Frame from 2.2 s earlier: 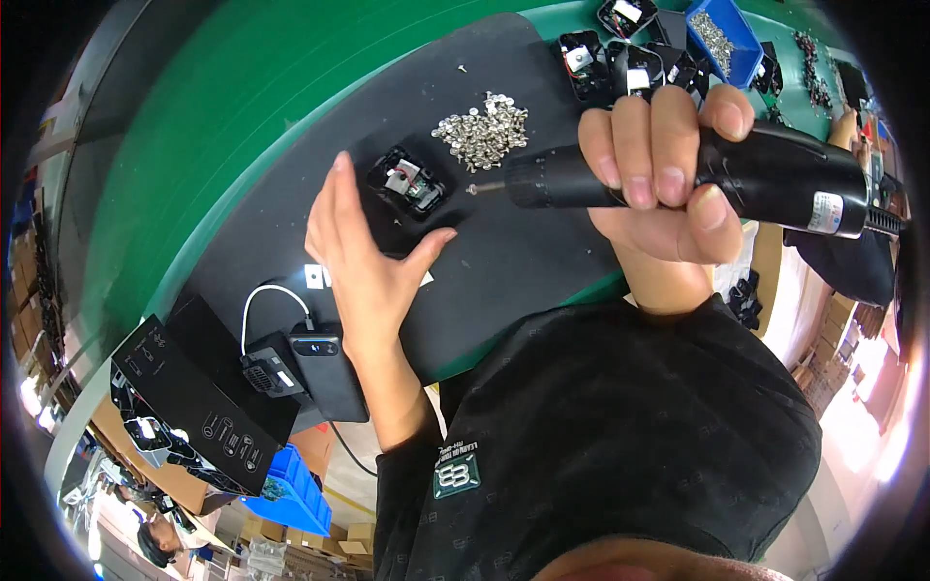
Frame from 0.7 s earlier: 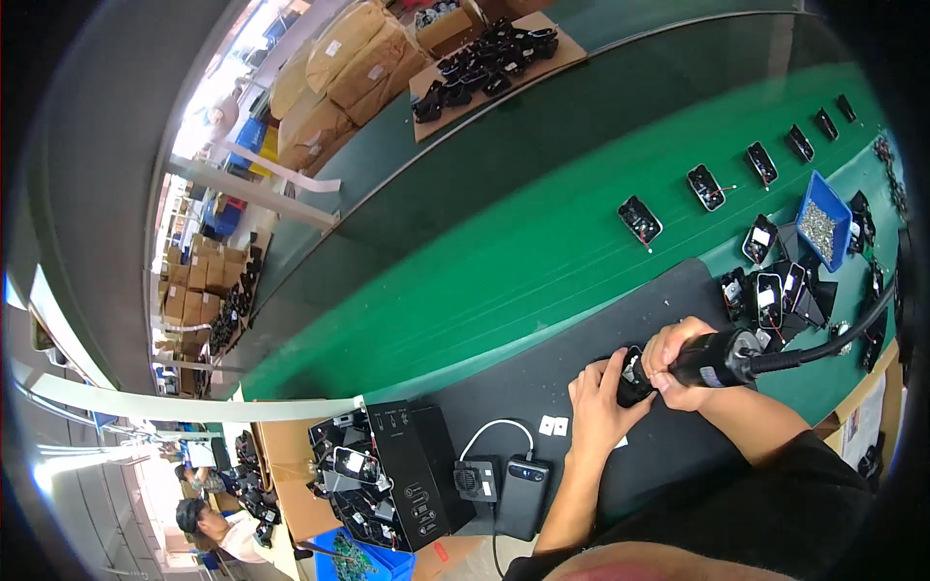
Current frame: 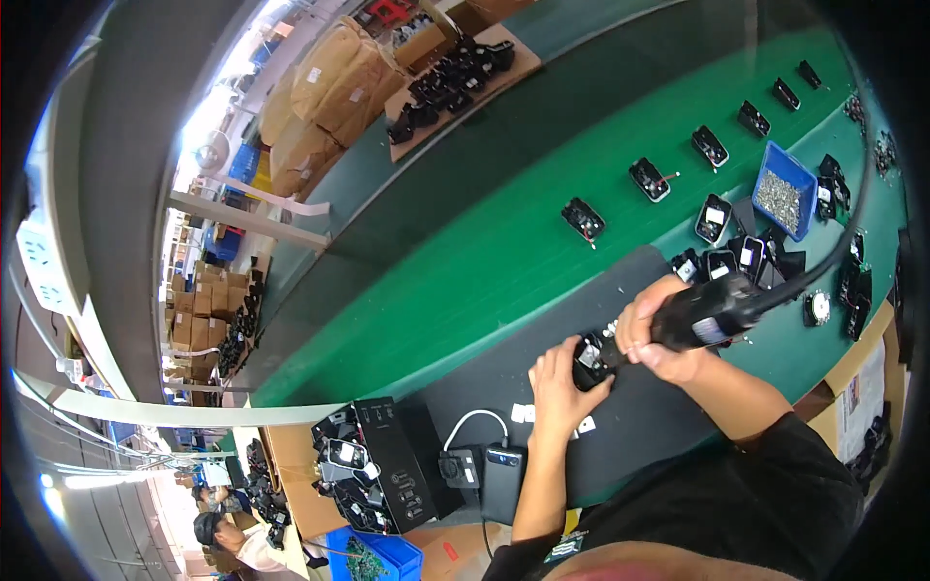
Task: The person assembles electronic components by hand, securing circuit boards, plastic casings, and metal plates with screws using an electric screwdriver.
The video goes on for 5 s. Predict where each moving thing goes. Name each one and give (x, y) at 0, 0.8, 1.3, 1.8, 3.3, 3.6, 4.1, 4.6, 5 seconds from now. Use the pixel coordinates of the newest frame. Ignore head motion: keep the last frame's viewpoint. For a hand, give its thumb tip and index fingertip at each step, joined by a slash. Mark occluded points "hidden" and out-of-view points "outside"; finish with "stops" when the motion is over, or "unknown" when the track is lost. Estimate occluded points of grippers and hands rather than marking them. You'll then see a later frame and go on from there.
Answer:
black electric screwdriver: (689, 320) (814, 336) (809, 338) (754, 319) (699, 305) (702, 299) (704, 309) (708, 329) (700, 360)
black plastic casing with red wire: (591, 360) (663, 325) (681, 274) stops
black plastic casing with red wire: (583, 219) (583, 219) (583, 219) (583, 219) (583, 219) (583, 219) (538, 283) (591, 376) (592, 371)
small square metal plate: hidden hidden hidden (531, 410) (530, 254) (537, 236) (532, 284) (590, 370) (591, 370)
left hand: (606, 380)/(577, 336) (664, 360)/(657, 324) (683, 308)/(670, 238) (546, 402)/(538, 403) (529, 266)/(521, 264) (534, 240)/(525, 239) (528, 289)/(514, 278) (602, 389)/(586, 359) (628, 401)/(622, 392)
right hand: (637, 355)/(640, 305) (787, 365)/(800, 311) (787, 376)/(799, 327) (773, 346)/(763, 280) (692, 346)/(684, 293) (693, 339)/(684, 291) (696, 343)/(685, 293) (738, 340)/(717, 269) (740, 386)/(721, 324)

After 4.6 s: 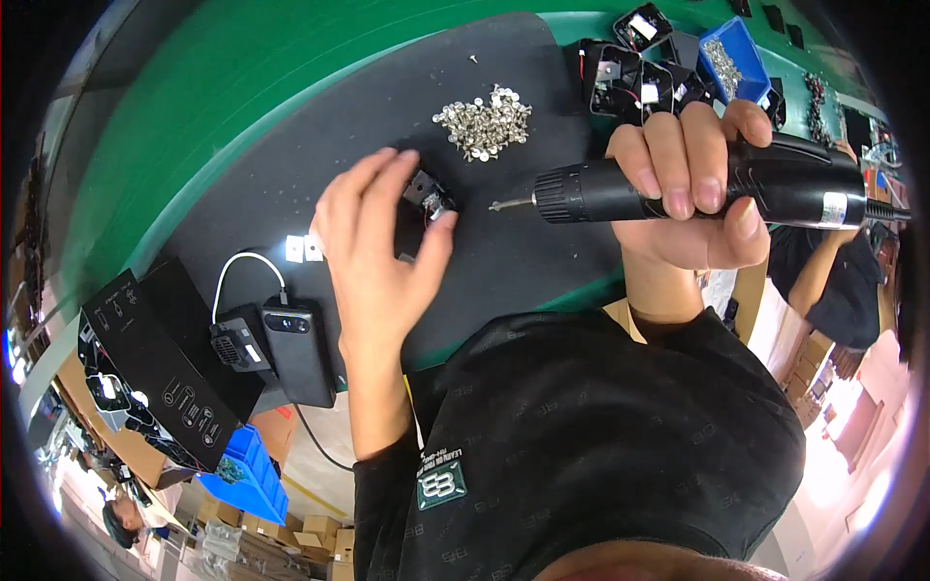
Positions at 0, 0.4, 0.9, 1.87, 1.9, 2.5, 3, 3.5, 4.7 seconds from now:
black electric screwdriver: (705, 184) (704, 240) (680, 232) (574, 187) (563, 188) (689, 261) (765, 300) (749, 171) (734, 169)
black plastic casing with red wire: (423, 199) (422, 189) (422, 189) (426, 198) (423, 199) (425, 198) (636, 169) (642, 168) hidden
left hand: (437, 219)/(414, 168) (482, 243)/(475, 229) (473, 262)/(434, 197) (455, 225)/(414, 157) (453, 225)/(413, 158) (448, 220)/(412, 153) (595, 214)/(630, 140) (472, 233)/(466, 194) outside
right hand: (751, 230)/(770, 109) (759, 316)/(797, 215) (737, 301)/(774, 202) (526, 229)/(565, 151) (512, 237)/(556, 160) (599, 326)/(676, 264) (766, 358)/(803, 324) (812, 234)/(846, 162) (721, 237)/(735, 138)

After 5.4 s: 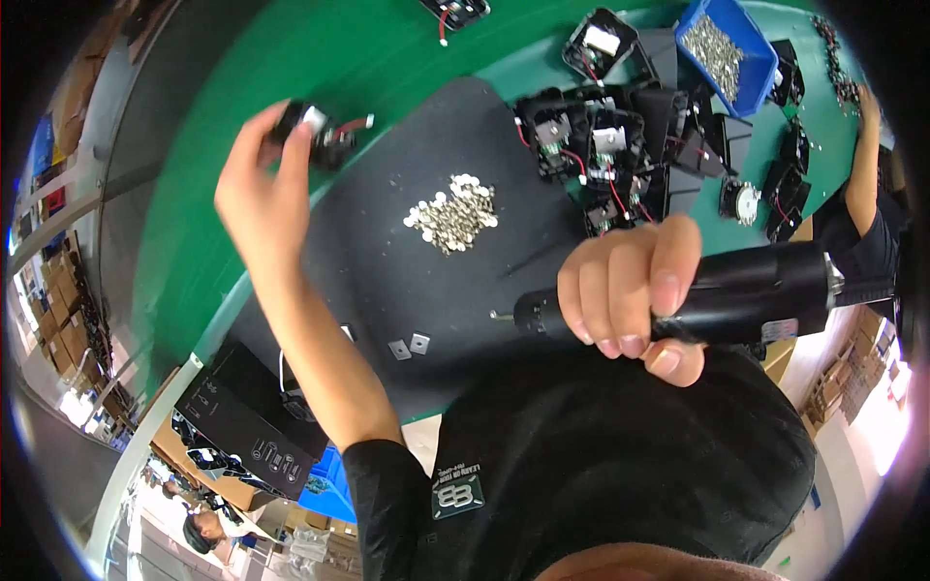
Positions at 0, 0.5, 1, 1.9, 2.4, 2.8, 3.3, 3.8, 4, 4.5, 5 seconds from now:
black electric screwdriver: (683, 298) (658, 337) (643, 386) (579, 402) (549, 401) (531, 393) (419, 406) (415, 408) (472, 427) (530, 458) (685, 280)
black plastic casing with red wire: (314, 135) (386, 319) (386, 319) (386, 319) (386, 319) (386, 319) (408, 306) (413, 298) (409, 299) (415, 285) (604, 144)
small square metal plate: (312, 121) (392, 305) (392, 305) (392, 305) (392, 305) (392, 305) (408, 290) (414, 283) (411, 284) (410, 272) (614, 130)
left hand: (303, 135)/(287, 116) (432, 318)/(374, 282) (494, 335)/(477, 327) (482, 331)/(463, 331) (466, 331)/(450, 325) (448, 334)/(374, 304) (439, 312)/(382, 269) (445, 303)/(389, 266) (443, 306)/(386, 271) (440, 296)/(382, 261) (627, 187)/(648, 94)
right hand: (651, 380)/(675, 299) (707, 403)/(744, 327) (700, 456)/(729, 405) (626, 466)/(631, 431) (602, 467)/(595, 435) (579, 452)/(560, 410) (447, 430)/(389, 391) (413, 411)/(388, 388) (409, 416)/(397, 410) (509, 471)/(488, 457) (635, 379)/(624, 323)

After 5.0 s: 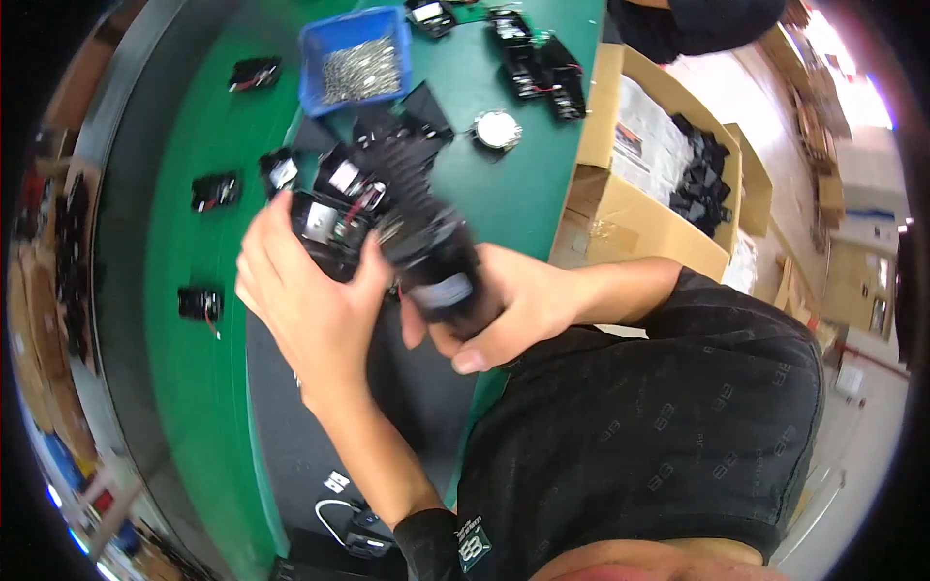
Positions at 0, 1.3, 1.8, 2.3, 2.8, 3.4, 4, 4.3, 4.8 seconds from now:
black electric screwdriver: (436, 264) (432, 520) (481, 570) (497, 567) (469, 573) outside outside (335, 542) (333, 473)
black plastic casing with red wire: (330, 232) (393, 274) (393, 274) (393, 274) (393, 274) (393, 274) hidden hidden hidden
bunch of black plastic casings: (545, 76) (553, 73) (521, 78) (528, 88) (541, 80) (549, 75) (302, 383) (304, 451) (309, 503)
small square metal plate: (320, 221) (386, 269) (386, 269) (386, 269) (386, 269) (386, 269) hidden hidden hidden
left hand: (365, 242)/(285, 194) (532, 509)/(530, 484) (525, 551)/(541, 539) (539, 535)/(552, 514) (518, 554)/(533, 528) (503, 567)/(522, 544) (479, 573)/(479, 555) (444, 551)/(407, 536) (424, 531)/(395, 489)
right hand: (463, 377)/(419, 343) (538, 69)/(549, 37) (537, 85)/(548, 59) (542, 92)/(549, 70) (544, 80)/(561, 60) (559, 70)/(574, 53) (302, 381)/(260, 378) (290, 489)/(275, 489) (308, 512)/(292, 511)

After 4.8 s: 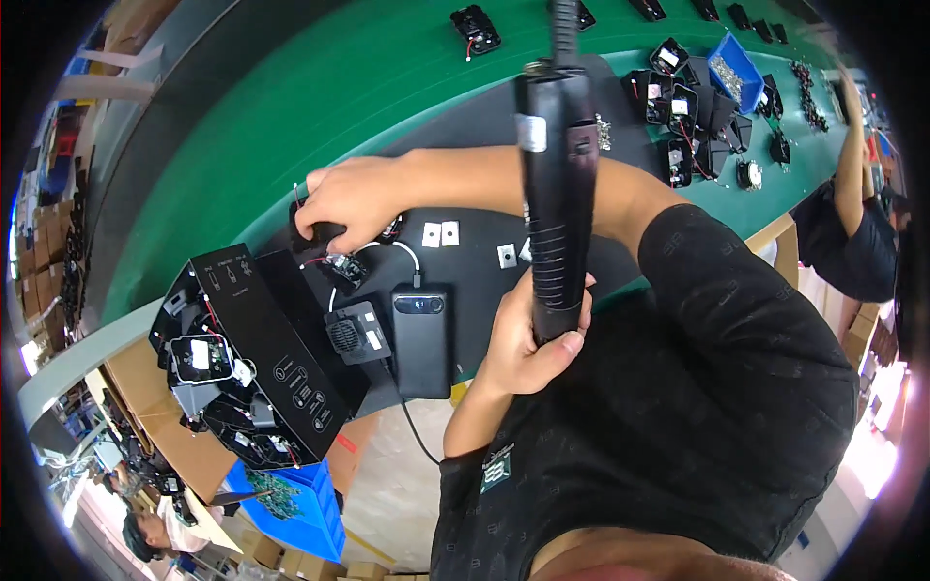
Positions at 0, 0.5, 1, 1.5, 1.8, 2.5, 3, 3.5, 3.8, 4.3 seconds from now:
black electric screwdriver: (557, 203) (608, 179) (619, 157) (598, 124) (597, 123) (587, 131) stops
bunch of black plastic casings: (337, 247) (352, 234) stops
black box of casings: (254, 360) (254, 360) (254, 360) (263, 347) (262, 336) (289, 373) (288, 382) (289, 382) (254, 406) (187, 431)
left hand: (580, 334)/(579, 275) (612, 306)/(602, 246) (592, 271)/(565, 248) (253, 457)/(290, 450) (268, 445)/(286, 438) (294, 475)/(304, 470) (321, 469)/(356, 457) (338, 478)/(365, 471) (310, 496)/(321, 476) (231, 490)/(243, 477)
right hand: (338, 248)/(318, 233) (378, 220)/(359, 218) (609, 221)/(574, 176) (591, 161)/(573, 130) (589, 159)/(571, 128) (579, 166)/(562, 135) (585, 162)/(566, 129) (582, 164)/(564, 132) (580, 168)/(562, 136) (579, 176)/(562, 144)

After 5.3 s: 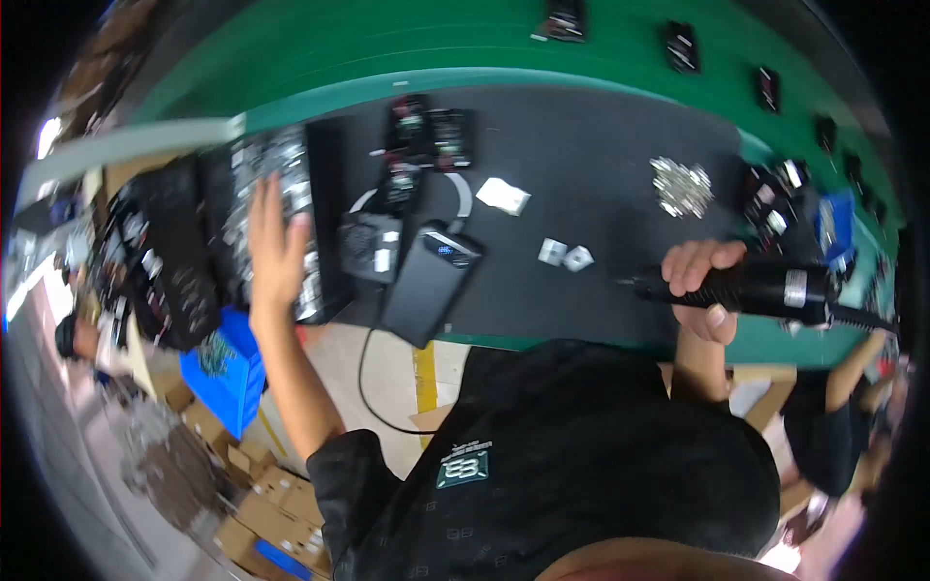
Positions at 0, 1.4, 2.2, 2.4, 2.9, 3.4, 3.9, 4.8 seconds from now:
black electric screwdriver: (741, 288) (783, 268) (790, 283) (791, 278) (789, 265) (811, 248) (815, 202) (820, 237)
black plastic casing with red wire: (564, 17) (564, 17) (564, 17) (564, 17) outside (650, 225) (633, 183) hidden
small square metal plate: hidden hidden (499, 18) (503, 15) (481, 9) (548, 86) (613, 193) hidden
handful of square metal plates: hidden (497, 202) (594, 175) stops
left hand: (293, 232)/(266, 193) (469, 223)/(462, 205) (494, 26)/(485, 26) (493, 18)/(484, 13) (484, 10)/outside (618, 223)/(628, 202) (614, 203)/(619, 163) (676, 206)/(681, 186)
right hand: (710, 317)/(716, 251) (769, 298)/(797, 222) (752, 300)/(794, 249) (753, 299)/(794, 248) (756, 296)/(796, 236) (815, 277)/(839, 227) (805, 197)/(830, 159) (852, 294)/(880, 235)

